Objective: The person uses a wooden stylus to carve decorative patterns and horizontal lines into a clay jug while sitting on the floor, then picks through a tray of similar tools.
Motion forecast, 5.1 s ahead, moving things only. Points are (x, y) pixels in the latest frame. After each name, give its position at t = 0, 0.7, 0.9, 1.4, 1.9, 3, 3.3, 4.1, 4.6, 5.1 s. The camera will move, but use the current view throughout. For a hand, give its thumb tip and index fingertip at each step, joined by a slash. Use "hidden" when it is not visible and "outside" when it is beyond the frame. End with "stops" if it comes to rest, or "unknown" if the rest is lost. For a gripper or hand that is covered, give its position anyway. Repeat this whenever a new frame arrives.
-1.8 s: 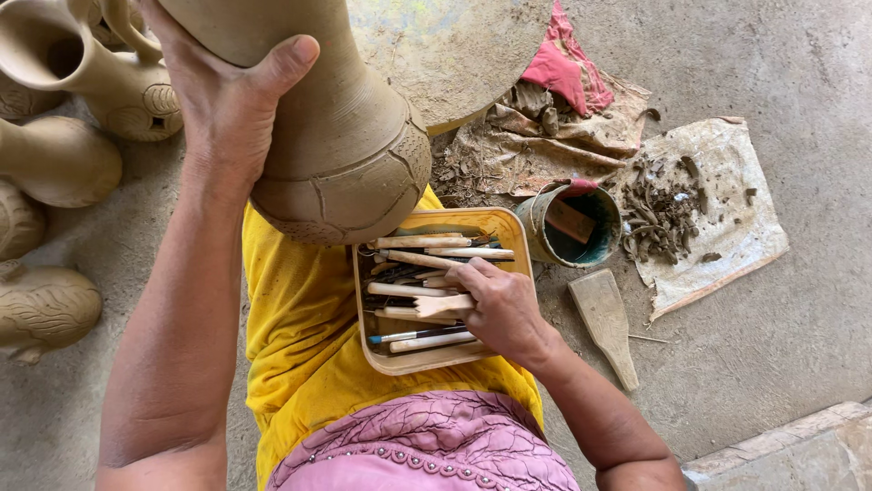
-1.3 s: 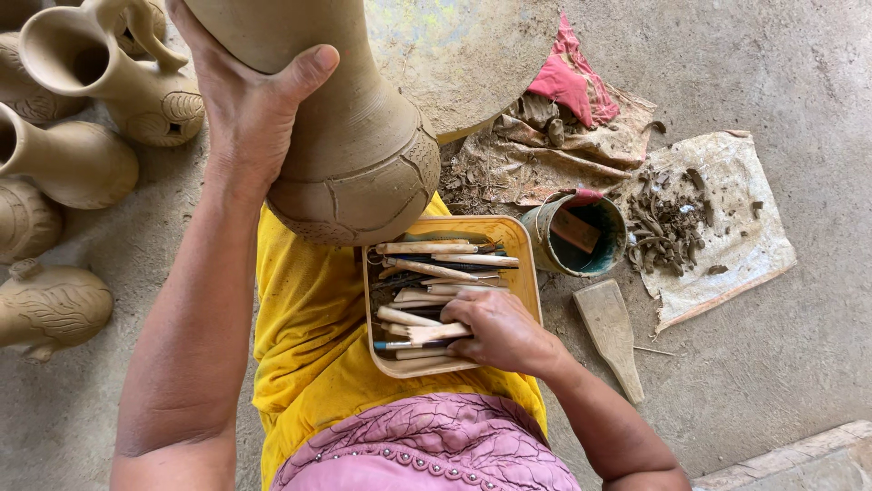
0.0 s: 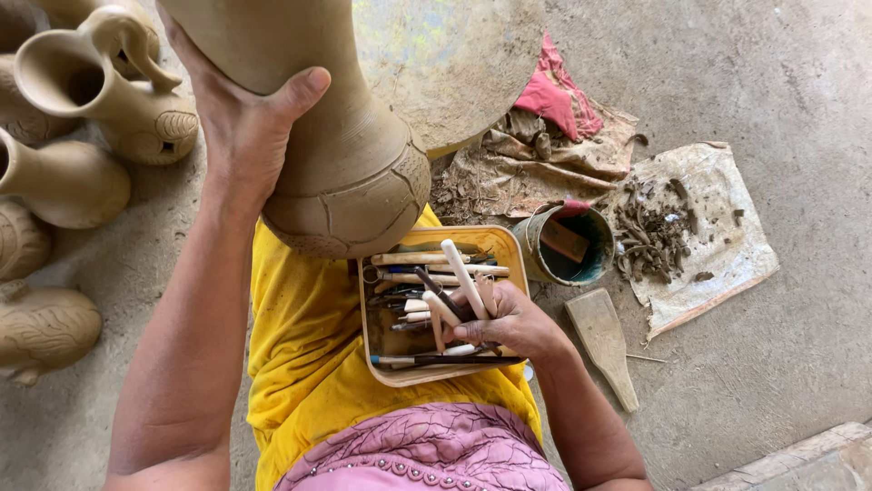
carved clay jug: (319, 116) (313, 108) (313, 115) (314, 115) (313, 111) (291, 96) (291, 96) (314, 112) (308, 99) (289, 87)
bunch of wooden carving tools: (458, 297) (470, 286) (479, 285) (507, 277) (510, 279) (475, 300) (442, 298) (450, 287) (468, 270) (457, 276)
left hand: (323, 92)/outside (320, 95)/(178, 4) (311, 103)/(173, 9) (304, 107)/(176, 14) (311, 103)/(169, 7) (310, 92)/(158, 5) (312, 92)/(151, 2) (306, 106)/(180, 8) (299, 104)/outside (298, 86)/outside
right hand: (456, 337)/(445, 317) (469, 326)/(456, 312) (479, 323)/(457, 304) (511, 304)/(489, 292) (515, 308)/(492, 298) (482, 336)/(455, 330) (435, 342)/(416, 315) (441, 322)/(434, 292) (456, 292)/(444, 289) (442, 300)/(434, 294)

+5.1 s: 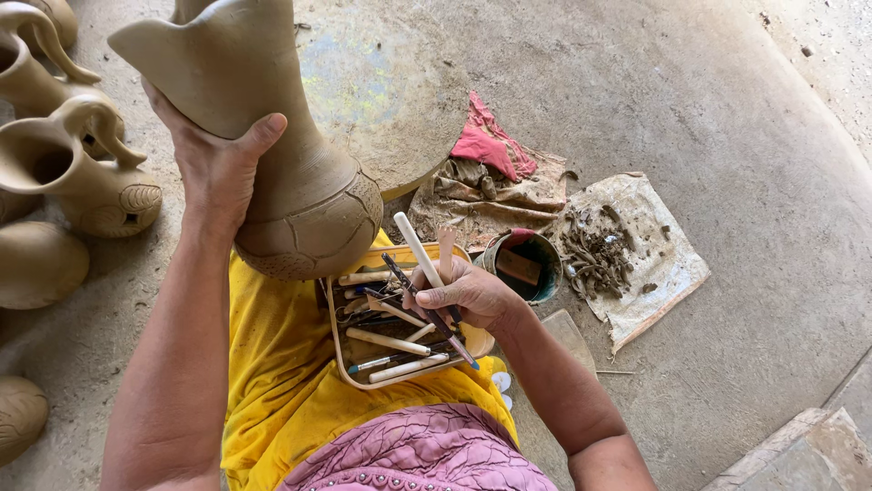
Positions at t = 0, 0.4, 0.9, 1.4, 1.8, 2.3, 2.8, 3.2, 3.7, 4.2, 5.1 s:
carved clay jug: (270, 136) (269, 138) (277, 147) (282, 154) (281, 157) (271, 159) (270, 149) (270, 140) (276, 141) stops
bunch of wooden carving tools: (429, 280) (425, 284) (416, 288) (416, 300) (409, 328) hidden hidden hidden hidden hidden hidden
left hand: (279, 133)/(142, 77) (282, 131)/(143, 76) (291, 131)/(159, 78) (278, 152)/(151, 85) (283, 149)/(150, 86) (285, 136)/(145, 82) stops
right hand: (419, 299)/(411, 298) (416, 317)/(414, 300) (409, 323)/(415, 308) (422, 323)/(421, 293) (415, 348)/(418, 347) (375, 339)/(377, 338) (361, 338)/(351, 328) (374, 343)/(370, 335) (381, 340)/(377, 332) (470, 270)/(467, 261) (507, 266)/(508, 255)

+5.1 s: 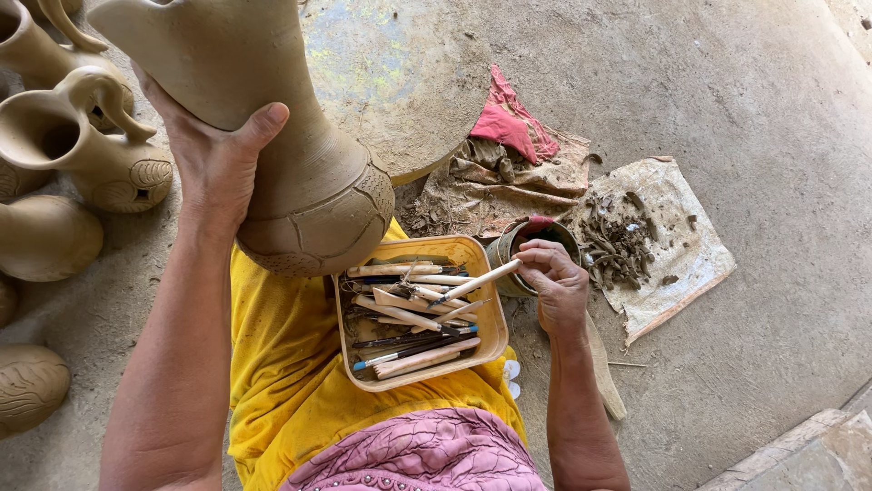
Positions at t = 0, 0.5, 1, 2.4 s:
yellow plastic tool tray: (420, 312) (420, 312) (420, 312) (481, 131)
wooden stylus: (480, 281) (469, 298) (587, 254) hidden
left hand: (280, 127)/(141, 52) (288, 121)/(141, 55) (296, 118)/(150, 55) (288, 132)/(141, 60)
right hand: (522, 265)/(523, 254) (503, 288)/(498, 282) (600, 269)/(590, 268) (521, 165)/(546, 165)

